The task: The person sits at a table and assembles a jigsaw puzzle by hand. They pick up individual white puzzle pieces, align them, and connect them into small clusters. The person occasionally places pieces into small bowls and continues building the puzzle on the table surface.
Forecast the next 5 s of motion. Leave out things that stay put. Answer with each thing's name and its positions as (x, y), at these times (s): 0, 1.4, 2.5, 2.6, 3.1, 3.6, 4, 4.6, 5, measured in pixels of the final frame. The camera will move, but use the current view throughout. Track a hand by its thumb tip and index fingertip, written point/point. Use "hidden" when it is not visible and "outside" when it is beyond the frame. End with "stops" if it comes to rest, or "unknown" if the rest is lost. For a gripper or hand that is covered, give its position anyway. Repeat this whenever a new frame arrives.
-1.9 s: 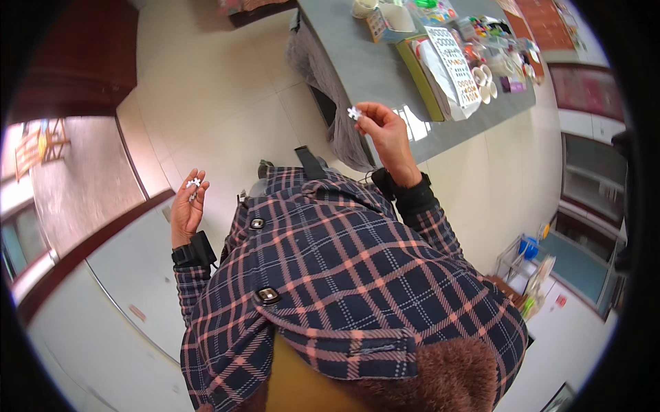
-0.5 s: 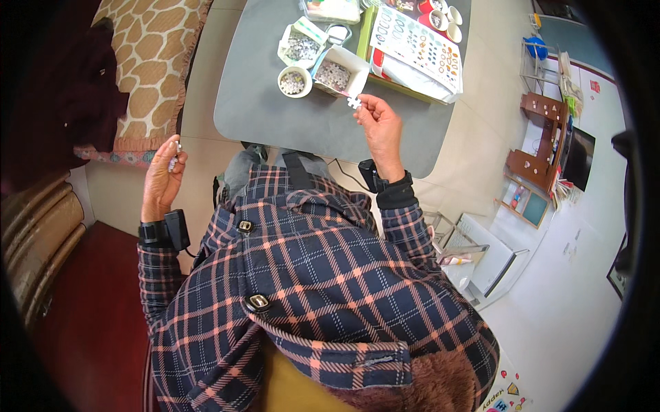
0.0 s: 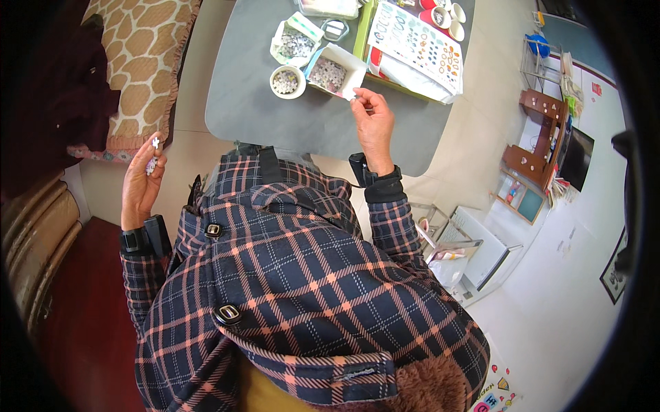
white puzzle piece: (352, 95) (315, 100) (278, 117) (284, 117) (287, 121) (292, 106) (294, 107) (296, 113) (353, 91)
bunch of white puzzle pieces: (153, 159) (163, 198) (252, 133) (257, 132) (260, 130) (261, 110) (262, 109) (264, 112) (253, 121)
left hand: (150, 146)/(158, 133) (159, 187)/(163, 177) (268, 115)/(268, 122) (274, 115)/(272, 123) (279, 110)/(277, 120) (285, 109)/(283, 113) (286, 109)/(284, 113) (286, 116)/(284, 122) (254, 113)/(268, 111)
right hand: (354, 100)/(356, 90) (320, 105)/(318, 96) (299, 117)/(296, 115) (296, 117)/(294, 115) (294, 124)/(296, 129) (294, 116)/(290, 123) (293, 118)/(289, 124) (304, 111)/(304, 116) (361, 94)/(359, 95)

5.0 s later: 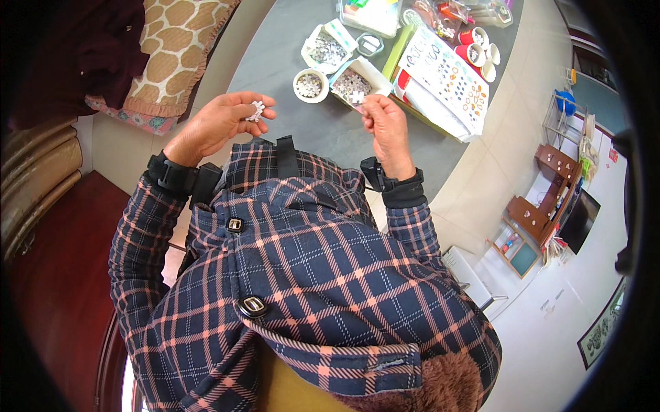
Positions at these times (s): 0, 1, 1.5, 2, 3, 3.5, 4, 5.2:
white puzzle piece: (358, 98) (356, 64) (301, 91) (289, 95) (318, 93) (332, 94) (352, 100) (367, 105)
bunch of white puzzle pieces: (255, 111) (245, 116) (261, 106) (275, 105) (269, 104) (266, 105) (266, 107) (248, 111)
left hand: (258, 103)/(271, 104) (248, 104)/(257, 107) (264, 96)/(264, 99) (276, 90)/(281, 94) (267, 93)/(270, 97) (262, 93)/(267, 100) (263, 96)/(267, 103) (244, 103)/(249, 106)
right hand: (365, 101)/(363, 102) (362, 66)/(360, 71) (307, 100)/(306, 100) (291, 101)/(293, 109) (327, 89)/(326, 96) (341, 95)/(340, 101) (354, 97)/(352, 102) (374, 98)/(371, 100)

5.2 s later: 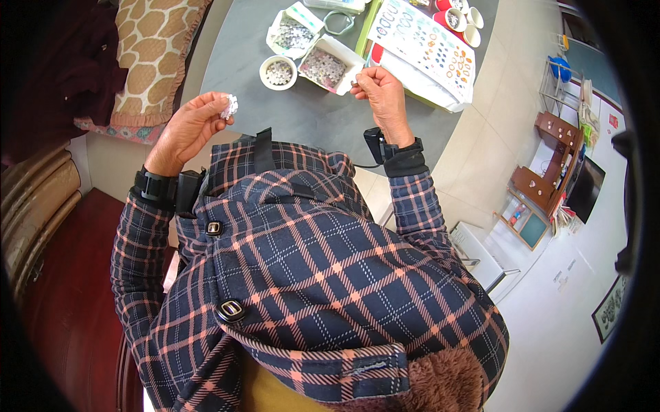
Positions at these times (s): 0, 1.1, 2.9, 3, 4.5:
white puzzle piece: (353, 83) (315, 76) (320, 83) (320, 83) (314, 82)
bunch of white puzzle pieces: (229, 106) (229, 112) (202, 116) (202, 116) (192, 118)
left hand: (224, 99)/(230, 101) (225, 101)/(232, 106) (197, 108)/(204, 110) (197, 107)/(204, 109) (188, 109)/(194, 111)
right hand: (359, 75)/(357, 78) (318, 66)/(313, 67) (327, 83)/(321, 77) (327, 82)/(321, 76) (321, 82)/(315, 74)

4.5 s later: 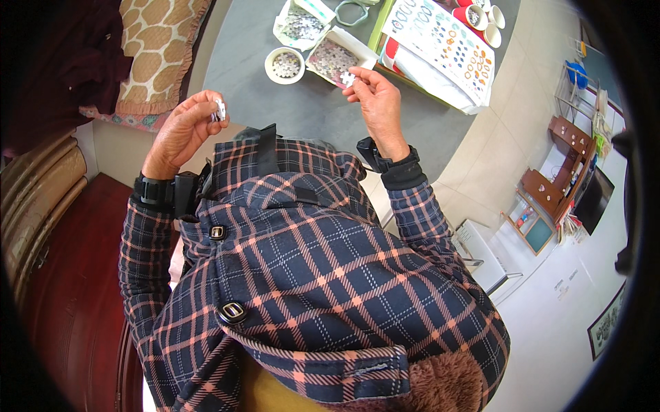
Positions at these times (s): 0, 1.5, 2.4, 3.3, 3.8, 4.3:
white puzzle piece: (348, 78) (335, 83) (338, 88) (325, 110) (318, 121) (318, 121)
bunch of white puzzle pieces: (219, 110) (218, 112) (221, 111) (250, 118) (243, 113) (230, 113)
white puzzle piece: hidden hidden hidden (264, 113) (299, 89) (322, 84)
left hand: (214, 101)/(220, 103) (214, 105)/(220, 102) (216, 104)/(222, 103) (258, 109)/(259, 105) (250, 102)/(250, 100) (230, 100)/(233, 98)
right hand: (356, 80)/(349, 71) (344, 85)/(338, 76) (346, 89)/(340, 82) (287, 108)/(281, 100) (309, 90)/(309, 90) (330, 86)/(333, 89)

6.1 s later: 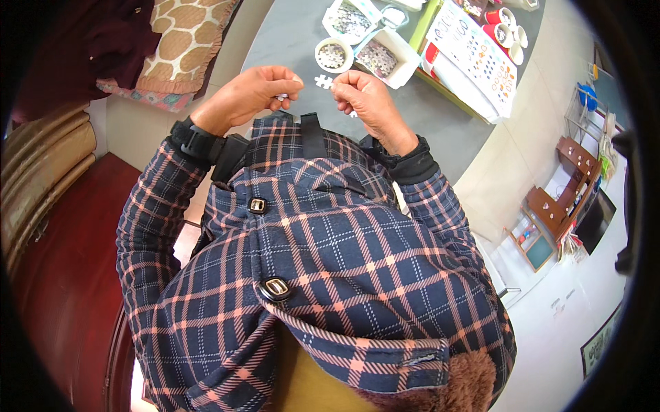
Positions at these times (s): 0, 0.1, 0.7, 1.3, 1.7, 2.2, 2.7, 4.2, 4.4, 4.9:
bunch of white puzzle pieces: (282, 97) (281, 96) (278, 90) (279, 91) (285, 92) (304, 99) (286, 90) (278, 91) stops
white puzzle piece: (323, 81) (329, 83) (365, 103) (369, 108) stops
white puzzle piece: hidden hidden hidden hidden hidden (312, 92) (334, 79) (358, 75) (377, 74) (418, 74)
left hand: (302, 85)/(303, 89) (296, 84)/(300, 85) (278, 84)/(290, 80) (277, 86)/(285, 88) (285, 86)/(289, 88) (307, 91)/(307, 91) (286, 86)/(290, 83) (276, 87)/(279, 86) stops
right hand: (330, 85)/(331, 91) (337, 87)/(339, 93) (363, 108)/(365, 114) (367, 112)/(368, 116) (360, 108)/(362, 113) (317, 85)/(316, 88) (346, 76)/(343, 82) (369, 75)/(368, 81) (389, 74)/(387, 79) (423, 76)/(422, 81)

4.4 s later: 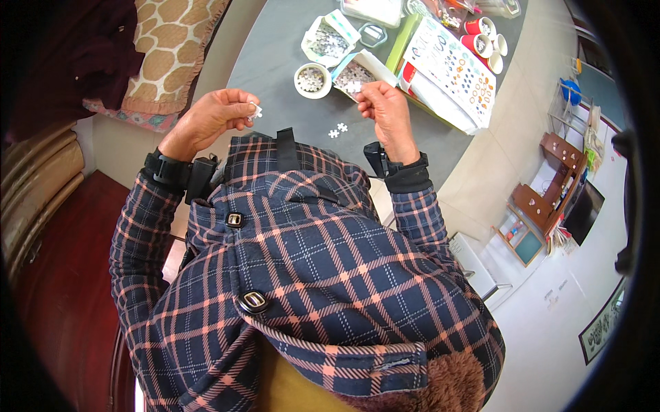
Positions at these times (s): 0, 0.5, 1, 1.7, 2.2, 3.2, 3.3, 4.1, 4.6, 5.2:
bunch of white puzzle pieces: (255, 111) (254, 111) (250, 112) (245, 113) (244, 114) (242, 112) (242, 111) (265, 100) (259, 106) (254, 103)
white puzzle piece: (354, 88) (395, 85) (389, 82) (379, 79) (372, 77) (371, 72) (370, 71) (274, 95) (297, 79) (294, 80)
left hand: (253, 105)/(256, 106) (249, 105)/(255, 105) (246, 105)/(252, 104) (240, 107)/(245, 105) (239, 107)/(243, 105) (236, 105)/(241, 105) (237, 104)/(242, 104) (262, 89)/(267, 91) stops
right hand: (366, 87)/(364, 92) (400, 87)/(398, 92) (395, 84)/(395, 89) (387, 81)/(387, 86) (381, 78)/(381, 85) (382, 73)/(380, 78) (381, 73)/(379, 78) (278, 93)/(280, 100) (305, 75)/(307, 85) (305, 80)/(307, 87)

